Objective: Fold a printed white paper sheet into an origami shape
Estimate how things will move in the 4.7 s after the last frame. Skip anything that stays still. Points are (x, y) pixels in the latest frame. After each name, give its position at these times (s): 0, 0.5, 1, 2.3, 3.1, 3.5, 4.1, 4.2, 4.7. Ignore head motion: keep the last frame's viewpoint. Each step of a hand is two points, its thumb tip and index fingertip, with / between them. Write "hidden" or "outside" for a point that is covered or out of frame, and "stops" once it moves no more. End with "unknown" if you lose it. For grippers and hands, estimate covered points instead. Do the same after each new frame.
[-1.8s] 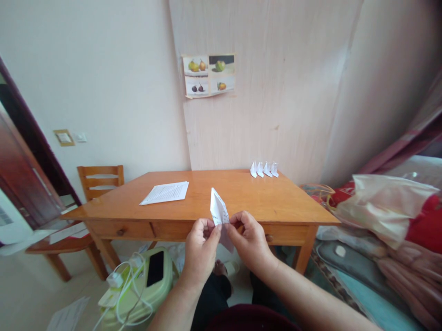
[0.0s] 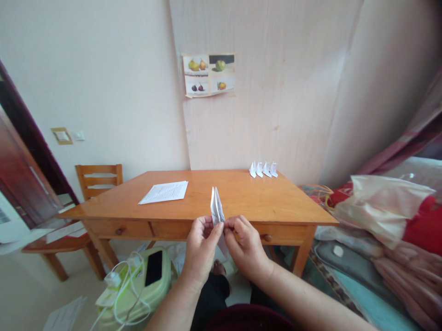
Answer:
folded printed white origami paper: (219, 219) (217, 221) (220, 220) (217, 224) (220, 230) (218, 229) (217, 224) stops
left hand: (221, 223)/(215, 220) (224, 226)/(218, 219) (221, 225)/(221, 217) (217, 227)/(216, 221) (218, 234)/(220, 226) (218, 233)/(218, 224) (220, 227)/(218, 223) stops

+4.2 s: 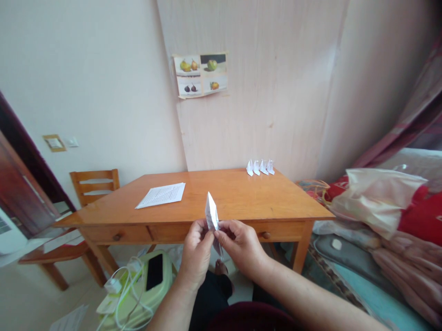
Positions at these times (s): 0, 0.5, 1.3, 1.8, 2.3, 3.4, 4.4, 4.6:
folded printed white origami paper: (214, 225) (214, 224) (220, 230) stops
right hand: (218, 235)/(214, 231) (220, 235)/(217, 234) (226, 228)/(227, 235) stops

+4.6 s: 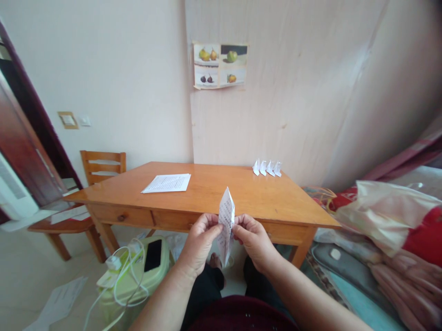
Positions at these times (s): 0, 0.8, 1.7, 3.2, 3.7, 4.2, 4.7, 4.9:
right hand: (231, 225)/(234, 228) (229, 227)/(234, 231) (233, 223)/(229, 222) (231, 226)/(234, 228) (231, 226)/(234, 226) (236, 225)/(234, 225) (237, 230)/(233, 225) (234, 233)/(232, 224)

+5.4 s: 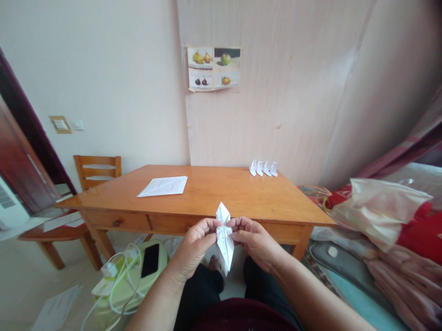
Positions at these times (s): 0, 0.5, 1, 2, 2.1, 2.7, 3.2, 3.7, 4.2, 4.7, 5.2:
folded printed white origami paper: (224, 237) (224, 232) (226, 233) (227, 227) (227, 227) (222, 227) (223, 224) (224, 227) (215, 222) (217, 231) (213, 232)
left hand: (220, 233)/(221, 227) (220, 228)/(222, 228) (220, 230)/(223, 226) (225, 232)/(219, 233) (225, 232)/(219, 233) (223, 230)/(220, 231) (230, 236)/(228, 226) (225, 232)/(226, 224) (217, 230)/(219, 222) (215, 235)/(220, 227) (215, 235)/(216, 226)
right hand: (231, 235)/(230, 227) (233, 233)/(230, 228) (233, 228)/(231, 227) (229, 232)/(233, 231) (229, 233)/(232, 231) (226, 233)/(226, 233) (228, 229)/(230, 230) (226, 231)/(229, 230) (228, 230)/(223, 228) (226, 228)/(227, 233) (220, 237)/(220, 238)

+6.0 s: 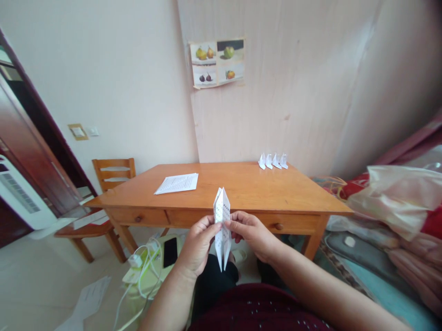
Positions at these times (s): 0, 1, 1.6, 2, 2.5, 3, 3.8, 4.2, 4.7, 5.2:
folded printed white origami paper: (222, 227) (219, 229) (216, 229) (217, 228) (215, 229) (216, 229) (212, 233) (213, 232) (213, 230) (214, 227)
left hand: (222, 223)/(224, 219) (219, 226)/(221, 217) (215, 227)/(215, 217) (217, 228)/(216, 217) (219, 228)/(217, 219) (219, 228)/(217, 220) (210, 230)/(214, 228) (213, 232)/(217, 225) stops
right hand: (226, 223)/(228, 225) (224, 222)/(227, 227) (219, 229)/(219, 228) (219, 229)/(224, 228) (219, 230)/(220, 231) (219, 228)/(226, 228) (214, 234)/(220, 236) (216, 232)/(222, 236) (220, 233)/(219, 234) (219, 229)/(217, 231)

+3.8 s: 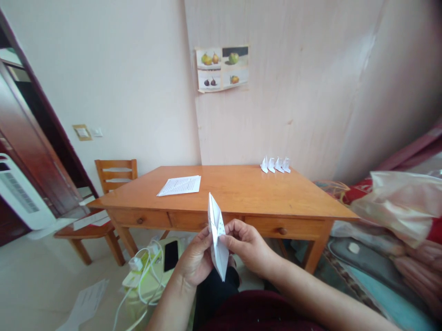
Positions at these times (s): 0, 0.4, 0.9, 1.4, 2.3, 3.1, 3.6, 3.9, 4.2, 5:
folded printed white origami paper: (218, 236) (219, 236) (218, 233) (219, 230) (219, 230) (231, 228) (233, 226) (236, 229) (241, 234) (240, 231)
left hand: (216, 233)/(219, 231) (219, 235)/(223, 228) (220, 235)/(222, 228) (221, 233)/(221, 228) (221, 231)/(219, 231) (233, 224)/(228, 228) (237, 222)/(231, 226) (240, 226)/(236, 230) (246, 230)/(241, 237) (239, 230)/(237, 235)
right hand: (221, 238)/(226, 240) (222, 235)/(228, 239) (226, 236)/(225, 237) (224, 232)/(223, 234) (222, 234)/(228, 241) (233, 236)/(237, 248) (238, 230)/(239, 244) (241, 223)/(238, 226) (239, 226)/(238, 227) (243, 218)/(242, 223)

